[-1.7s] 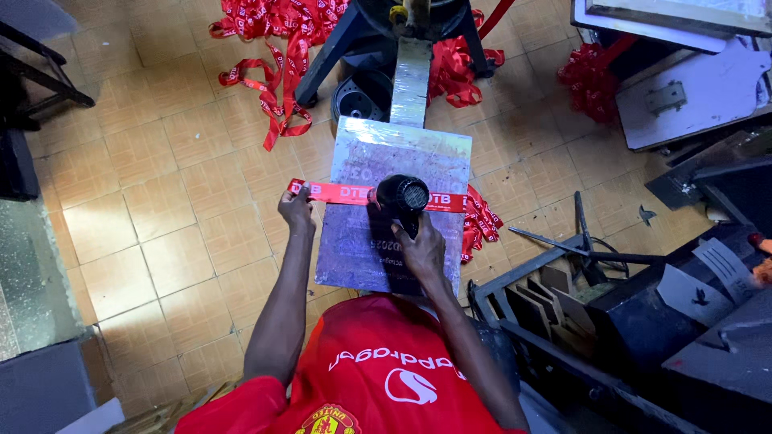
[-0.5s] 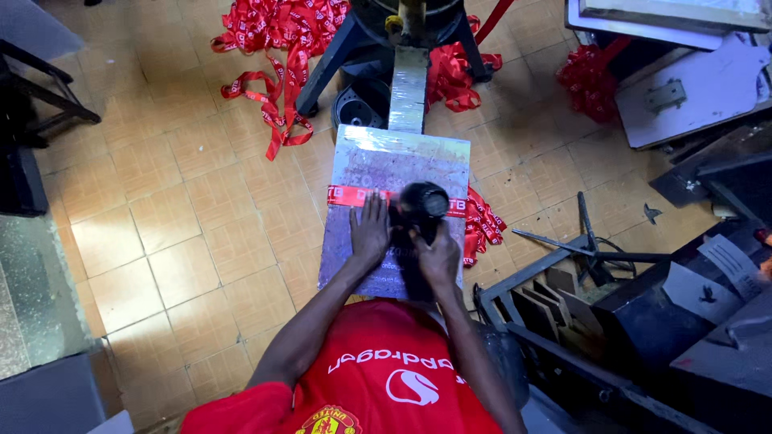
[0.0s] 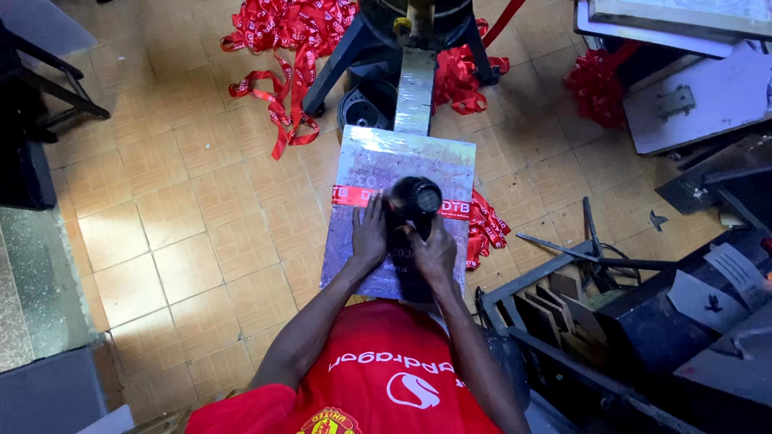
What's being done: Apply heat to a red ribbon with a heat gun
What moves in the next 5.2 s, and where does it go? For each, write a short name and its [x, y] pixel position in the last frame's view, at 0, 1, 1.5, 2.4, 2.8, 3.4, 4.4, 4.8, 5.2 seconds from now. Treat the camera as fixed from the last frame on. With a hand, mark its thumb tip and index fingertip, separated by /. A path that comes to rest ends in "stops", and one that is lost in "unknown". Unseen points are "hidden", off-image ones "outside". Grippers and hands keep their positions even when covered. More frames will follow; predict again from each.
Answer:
black heat gun: [416, 203] [402, 204] [410, 203] [464, 213] [457, 212] [440, 204] [468, 207] [471, 215] [476, 213]
left hand: [399, 227]/[388, 202] [385, 234]/[366, 210] [385, 234]/[366, 211] [415, 232]/[411, 210] [417, 228]/[405, 201] [410, 224]/[394, 198] [393, 222]/[375, 196] [393, 223]/[379, 202] [409, 236]/[393, 207]
right hand: [408, 228]/[426, 218] [398, 230]/[414, 221] [405, 230]/[421, 223] [449, 233]/[468, 226] [446, 234]/[464, 225] [434, 229]/[451, 220] [454, 229]/[473, 229] [458, 236]/[474, 233] [463, 236]/[482, 231]

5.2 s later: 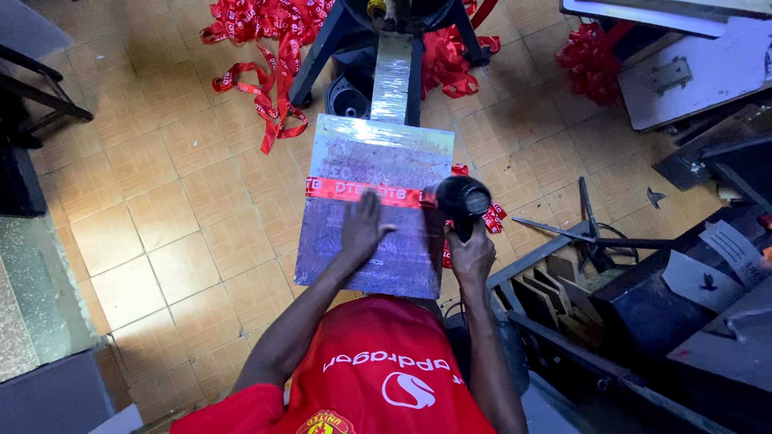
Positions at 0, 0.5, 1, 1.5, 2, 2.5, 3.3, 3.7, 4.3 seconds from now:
black heat gun: [463, 203] [412, 197] [436, 202] [433, 200] [425, 201] [394, 200] [411, 205] [430, 202] [382, 198]
red DTB printed ribbon: [376, 194] [368, 195] [366, 193] [361, 190] [340, 191] [363, 195] [373, 197] [375, 197] [353, 196]
left hand: [397, 228]/[380, 199] [342, 206]/[315, 188] [313, 188]/[313, 192] [297, 182]/[295, 185] [249, 179]/[247, 181] [318, 190]/[284, 179] [384, 223]/[373, 194] [382, 220]/[360, 192] [345, 211]/[324, 191]
right hand: [450, 227]/[470, 220] [406, 220]/[423, 213] [426, 227]/[444, 216] [422, 222]/[437, 215] [417, 225]/[431, 219] [389, 225]/[406, 210] [403, 229]/[421, 220] [420, 229]/[436, 220] [379, 226]/[395, 213]

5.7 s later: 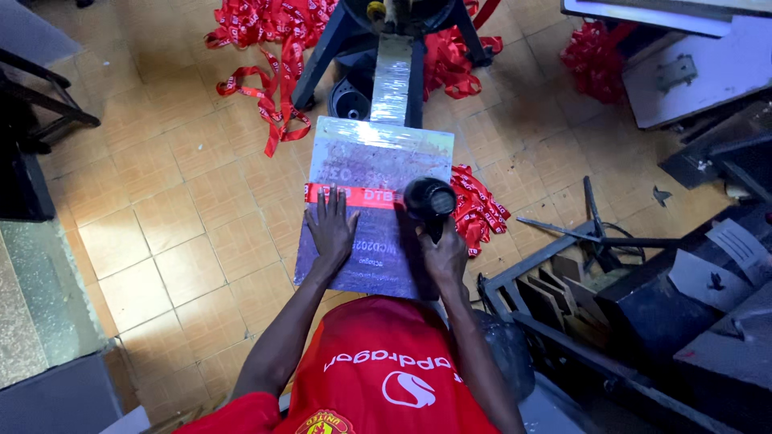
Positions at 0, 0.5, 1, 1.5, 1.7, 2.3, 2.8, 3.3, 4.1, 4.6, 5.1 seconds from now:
black heat gun: [429, 204] [400, 210] [394, 202] [394, 194] [381, 200] [353, 191] [391, 201] [450, 206] [429, 212] [471, 209] [424, 214]
red DTB printed ribbon: [373, 197] [366, 198] [357, 196] [364, 197] [349, 197] [386, 202] [360, 200] [383, 199] stops
left hand: [360, 213]/[344, 193] [360, 213]/[343, 194] [337, 205]/[304, 193] [312, 190]/[292, 190] [311, 190]/[274, 174] [309, 191]/[290, 182] [312, 190]/[293, 181] [335, 195]/[308, 179] [402, 220]/[388, 193] [398, 223]/[383, 195] [397, 223]/[396, 200]
right hand: [422, 228]/[439, 221] [396, 235]/[414, 226] [388, 228]/[406, 216] [387, 220]/[405, 215] [380, 224]/[396, 218] [355, 219]/[370, 208] [389, 225]/[405, 216] [439, 228]/[456, 218] [422, 237]/[439, 226] [457, 231]/[477, 230] [418, 240]/[434, 232]

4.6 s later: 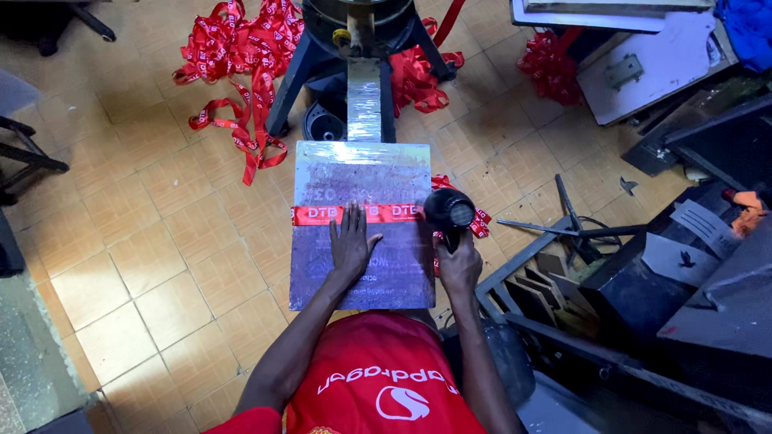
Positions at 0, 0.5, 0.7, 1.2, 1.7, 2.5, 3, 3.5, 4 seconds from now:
black heat gun: [449, 213] [404, 223] [427, 219] [428, 224] [427, 224] [404, 226] [449, 222] [413, 222] [416, 221]
red DTB printed ribbon: [364, 213] [361, 215] [362, 214] [365, 214] [366, 214] [360, 216] [361, 213] [353, 214] [341, 218]
left hand: [381, 235]/[363, 209] [379, 235]/[377, 213] [389, 235]/[374, 209] [385, 231]/[367, 206] [383, 231]/[367, 207] [374, 231]/[362, 207] [306, 219]/[276, 215] [290, 211]/[292, 220] [271, 219]/[270, 217]
right hand: [437, 237]/[456, 233] [401, 248]/[416, 239] [420, 243]/[436, 234] [419, 249]/[435, 237] [419, 249]/[434, 242] [396, 251]/[413, 245] [434, 246]/[450, 242] [405, 247]/[421, 239] [406, 245]/[423, 236]

